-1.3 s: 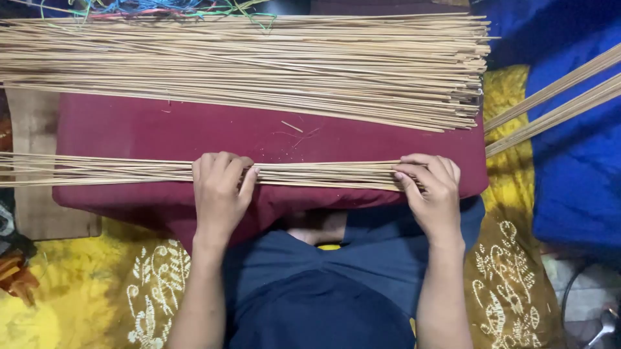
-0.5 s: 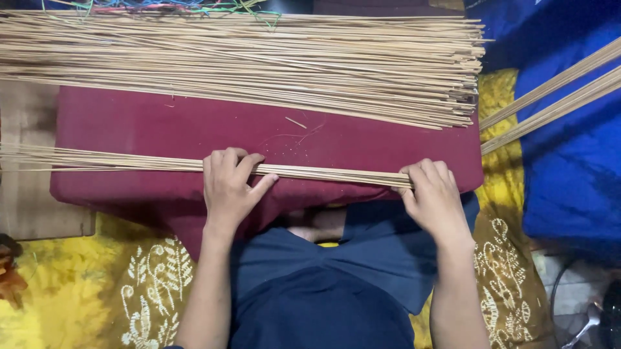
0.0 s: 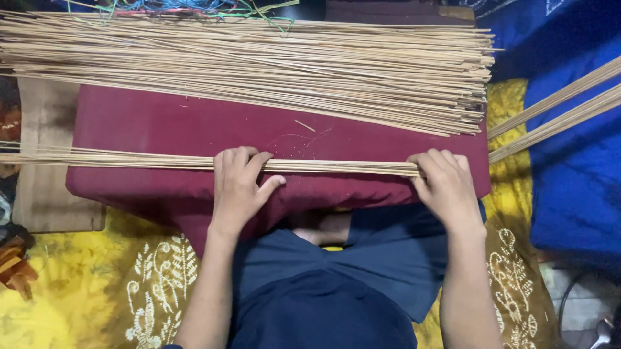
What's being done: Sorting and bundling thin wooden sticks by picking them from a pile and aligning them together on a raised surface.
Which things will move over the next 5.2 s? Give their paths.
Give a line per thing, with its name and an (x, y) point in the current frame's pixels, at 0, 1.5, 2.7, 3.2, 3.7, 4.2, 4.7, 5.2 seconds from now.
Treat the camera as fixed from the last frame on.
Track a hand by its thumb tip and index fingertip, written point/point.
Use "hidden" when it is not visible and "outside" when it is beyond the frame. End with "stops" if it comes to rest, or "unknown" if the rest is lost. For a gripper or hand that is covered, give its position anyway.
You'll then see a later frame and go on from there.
small bundle of thin wooden sticks: (213, 163) (215, 165) (218, 160) (218, 169) (218, 175) (217, 171) (214, 167) (217, 165)
left hand: (287, 178)/(271, 159) (284, 158)/(270, 167) (307, 183)/(294, 162) (304, 180)/(292, 169) (312, 184)/(296, 172) (315, 179)/(304, 163) (285, 171)/(284, 162) (291, 172)/(287, 159)
right hand: (414, 178)/(411, 164) (386, 180)/(396, 162) (395, 177)/(385, 166) (455, 147)/(431, 128) (403, 167)/(397, 161) (386, 176)/(380, 165) (392, 177)/(388, 166) (392, 180)/(388, 162)

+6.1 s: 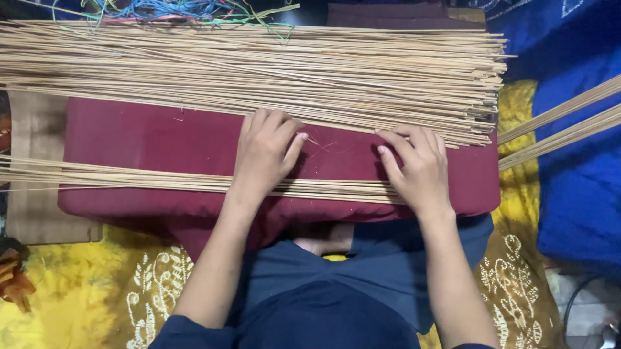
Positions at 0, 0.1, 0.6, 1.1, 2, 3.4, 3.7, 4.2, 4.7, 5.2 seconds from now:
single thin wooden stick: hidden hidden hidden (214, 109) (183, 190) (176, 190) (182, 197) (189, 195) (212, 197) (250, 195)
left hand: (305, 135)/(303, 126) (302, 124)/(300, 114) (299, 117)/(293, 114) (291, 108)/(288, 107) (284, 182)/(279, 180) (278, 190)/(273, 186) (292, 191)/(289, 191) (291, 190)/(285, 189) (274, 192)/(268, 190) (274, 189)/(266, 191)
right hand: (381, 147)/(379, 134) (383, 134)/(381, 121) (379, 129)/(381, 124) (396, 127)/(397, 124) (380, 184)/(381, 181) (370, 197)/(363, 194) (369, 194)/(361, 191) (374, 194)/(368, 192) (373, 195)/(368, 193) (369, 194)/(363, 192)

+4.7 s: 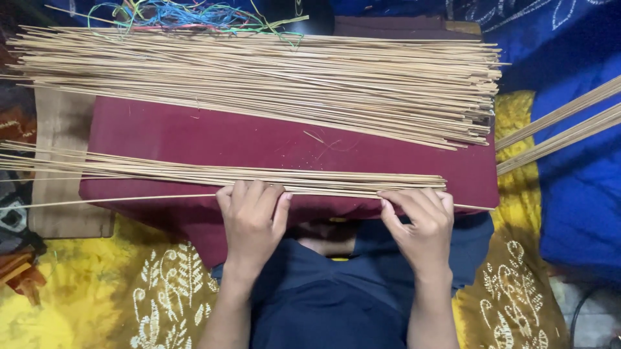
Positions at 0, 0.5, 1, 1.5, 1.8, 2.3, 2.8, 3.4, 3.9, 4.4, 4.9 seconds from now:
single thin wooden stick: (233, 195) (268, 194) (311, 199) (345, 196) (371, 202) (404, 201) (417, 203) (475, 200) (413, 199) (323, 194) (251, 193)
left hand: (290, 192)/(285, 190) (291, 190)/(283, 191) (300, 197)/(294, 197) (290, 193)/(284, 191) (315, 201)/(308, 202) (308, 202)/(302, 200) (289, 199)/(285, 197) (303, 200)/(296, 197) (309, 200)/(305, 198) (295, 191)/(289, 188) (291, 192)/(286, 188)
right hand: (384, 197)/(381, 194) (381, 195)/(375, 193) (384, 198)/(378, 198) (393, 198)/(387, 195) (370, 204)/(363, 201) (368, 201)/(363, 199) (374, 199)/(368, 198) (367, 201)/(363, 199) (364, 200)/(360, 198) (372, 195)/(367, 193) (379, 196)/(375, 192)

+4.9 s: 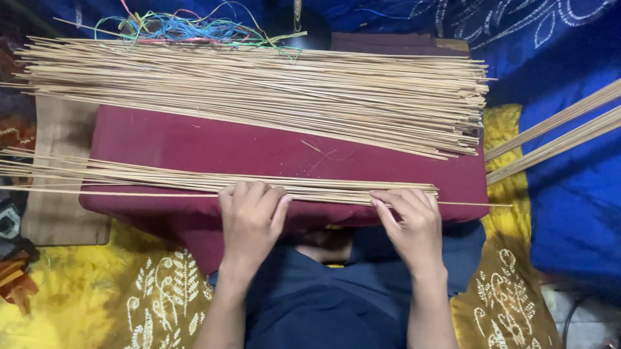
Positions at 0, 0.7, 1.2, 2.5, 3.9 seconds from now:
single thin wooden stick: (252, 197) (200, 202) (184, 196) (212, 212) (236, 199)
left hand: (291, 196)/(286, 192) (296, 202)/(295, 198) (309, 205)/(303, 201) (293, 200)/(282, 199) (312, 206)/(304, 203)
right hand: (375, 201)/(372, 197) (371, 205)/(369, 203) (377, 214)/(376, 202) (390, 210)/(383, 205) (367, 209)/(365, 208)

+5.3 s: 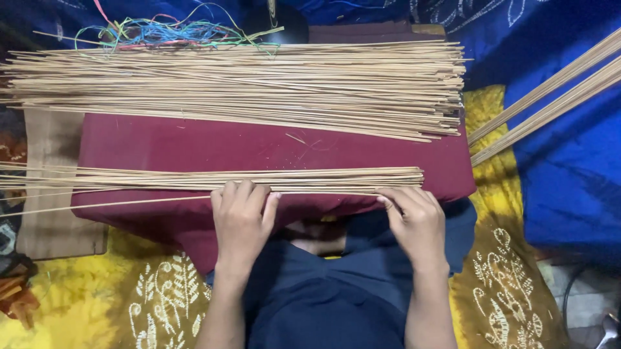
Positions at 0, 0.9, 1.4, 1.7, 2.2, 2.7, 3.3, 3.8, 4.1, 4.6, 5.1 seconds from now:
single thin wooden stick: (189, 198) (243, 193) (267, 201) (302, 187) (290, 194) (222, 201) hidden hidden hidden hidden hidden
left hand: (280, 193)/(270, 191) (272, 189)/(259, 195) (301, 203)/(298, 198) (251, 190)/(249, 192) (251, 194)/(248, 196) (270, 196)/(266, 197) (262, 182)/(258, 182) (260, 180)/(261, 177) (263, 179)/(265, 178) (277, 189)/(268, 174) (269, 184)/(264, 179)
right hand: (380, 196)/(376, 194) (383, 189)/(382, 191) (354, 197)/(352, 199) (385, 187)/(383, 190) (363, 191)/(359, 192) (356, 197)/(352, 193) (393, 183)/(393, 179) (405, 178)/(402, 173) (390, 202)/(397, 172) (399, 182)/(394, 171) (406, 176)/(397, 166)

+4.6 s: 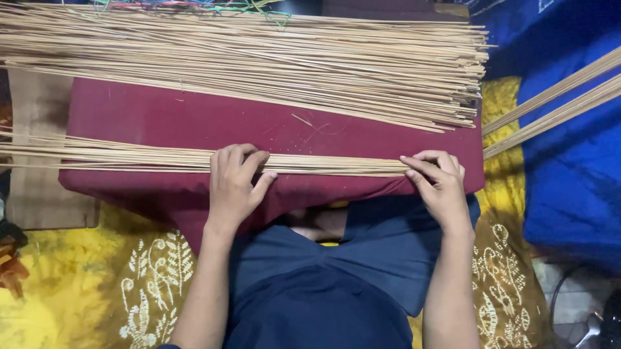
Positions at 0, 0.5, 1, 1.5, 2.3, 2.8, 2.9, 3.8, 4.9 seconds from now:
left hand: (277, 172)/(268, 156) (269, 166)/(264, 161) (273, 164)/(265, 155) (279, 171)/(269, 150) (281, 172)/(269, 147) (283, 171)/(271, 148) (282, 172)/(271, 147) (284, 168)/(285, 137) (286, 164)/(289, 156)
right hand: (406, 171)/(401, 159) (413, 165)/(405, 154) (429, 167)/(425, 144) (432, 173)/(429, 148) (426, 167)/(427, 168) (471, 156)/(455, 127) (463, 156)/(446, 126) (403, 164)/(399, 143) (408, 166)/(400, 158)

